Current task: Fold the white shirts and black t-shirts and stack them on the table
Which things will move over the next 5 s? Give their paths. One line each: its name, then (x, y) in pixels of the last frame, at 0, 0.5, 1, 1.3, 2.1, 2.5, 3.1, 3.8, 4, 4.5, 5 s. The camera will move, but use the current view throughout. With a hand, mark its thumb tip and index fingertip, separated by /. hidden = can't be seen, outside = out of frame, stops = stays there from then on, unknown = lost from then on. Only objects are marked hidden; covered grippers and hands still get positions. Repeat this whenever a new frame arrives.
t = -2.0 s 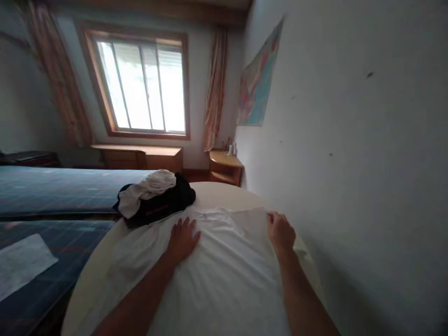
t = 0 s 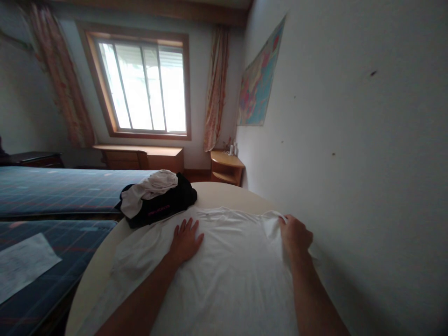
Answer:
right hand: (282, 218)/(284, 218) (250, 220)/(249, 212) (258, 252)/(257, 254) (255, 231)/(251, 230) (238, 240)/(233, 235) (252, 240)/(242, 235) (288, 271)/(275, 261) (259, 266)/(249, 256) (243, 266)/(238, 249) (247, 252)/(250, 257) (236, 240)/(234, 239)

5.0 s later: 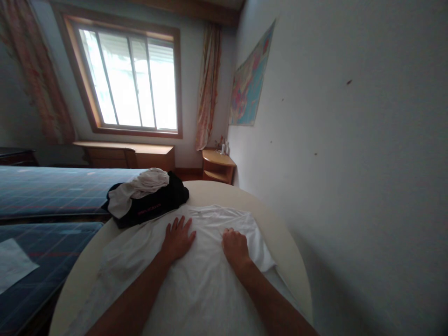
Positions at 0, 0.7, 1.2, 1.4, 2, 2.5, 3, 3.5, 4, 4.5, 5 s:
right hand: (228, 236)/(225, 235) (231, 228)/(238, 219) (234, 223)/(244, 217) (235, 221)/(246, 214) (258, 229)/(262, 232) (253, 226)/(255, 216) (225, 231)/(226, 231) (221, 234)/(221, 231) (230, 250)/(231, 241) (245, 270)/(237, 263) (221, 241)/(223, 224)

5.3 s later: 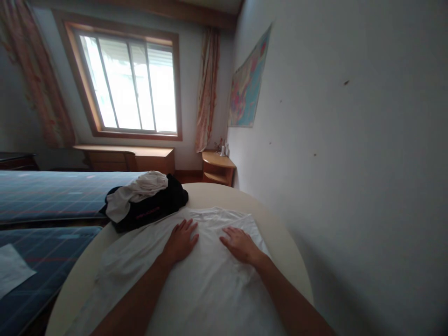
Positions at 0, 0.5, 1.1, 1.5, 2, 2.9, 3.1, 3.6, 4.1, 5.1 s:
right hand: (221, 238)/(222, 229) (237, 227)/(245, 218) (237, 226)/(243, 217) (236, 227)/(236, 222) (233, 226)/(232, 226) (223, 240)/(223, 239) (220, 241)/(220, 240) (222, 237)/(218, 231) (227, 238)/(230, 223) (259, 242)/(262, 244)

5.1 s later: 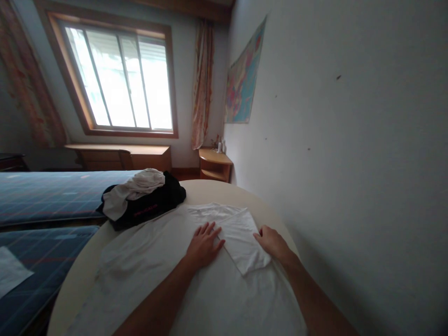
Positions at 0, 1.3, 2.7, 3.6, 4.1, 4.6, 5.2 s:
white short-sleeved t-shirt: (197, 274) (199, 274) (193, 274) (209, 262) (209, 253) (211, 243) (213, 252)
left hand: (223, 241)/(222, 229) (220, 229)/(223, 223) (206, 229)/(209, 221) (206, 221)/(201, 212) (202, 218)/(196, 209) (203, 208)/(198, 200) (231, 227)/(237, 222)
right hand: (256, 235)/(259, 237) (236, 264)/(237, 260) (203, 256)/(204, 239) (230, 239)/(231, 224) (230, 229)/(231, 216) (228, 217)/(230, 206) (252, 231)/(250, 231)

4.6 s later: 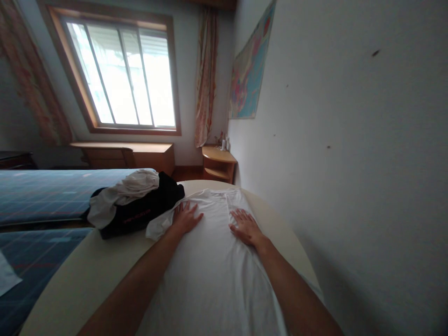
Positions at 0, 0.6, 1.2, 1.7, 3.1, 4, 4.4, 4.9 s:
white short-sleeved t-shirt: (209, 254) (211, 269) (214, 279) (213, 278) (214, 276) (223, 270) (223, 272) (222, 275)
left hand: (202, 214)/(197, 203) (232, 239)/(239, 232) (234, 229)/(235, 233) (236, 250)/(236, 232) (196, 267)/(200, 246) (147, 234)/(149, 233) (168, 234)/(173, 219) (181, 243)/(190, 223)
right hand: (230, 225)/(232, 212) (257, 244)/(255, 244) (269, 289)/(263, 273) (251, 294)/(242, 288) (234, 256)/(240, 233) (226, 233)/(234, 222) unknown

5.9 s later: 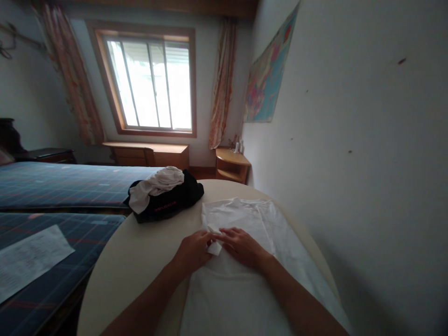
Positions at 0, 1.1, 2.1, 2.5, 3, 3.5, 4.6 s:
white short-sleeved t-shirt: (242, 262) (243, 261) (243, 260) (244, 254) (244, 251) (244, 257) (243, 260)
left hand: (209, 251)/(215, 243) (194, 248)/(196, 247) (203, 242)/(199, 250) (202, 248)/(199, 244) (201, 245)/(204, 234) (203, 242)/(206, 237) (204, 240)/(201, 237)
right hand: (224, 243)/(213, 236) (241, 228)/(240, 215) (218, 232)/(215, 230) (205, 205)/(211, 204) (211, 201)/(212, 201) (234, 213)/(239, 214) (212, 229)/(219, 216)

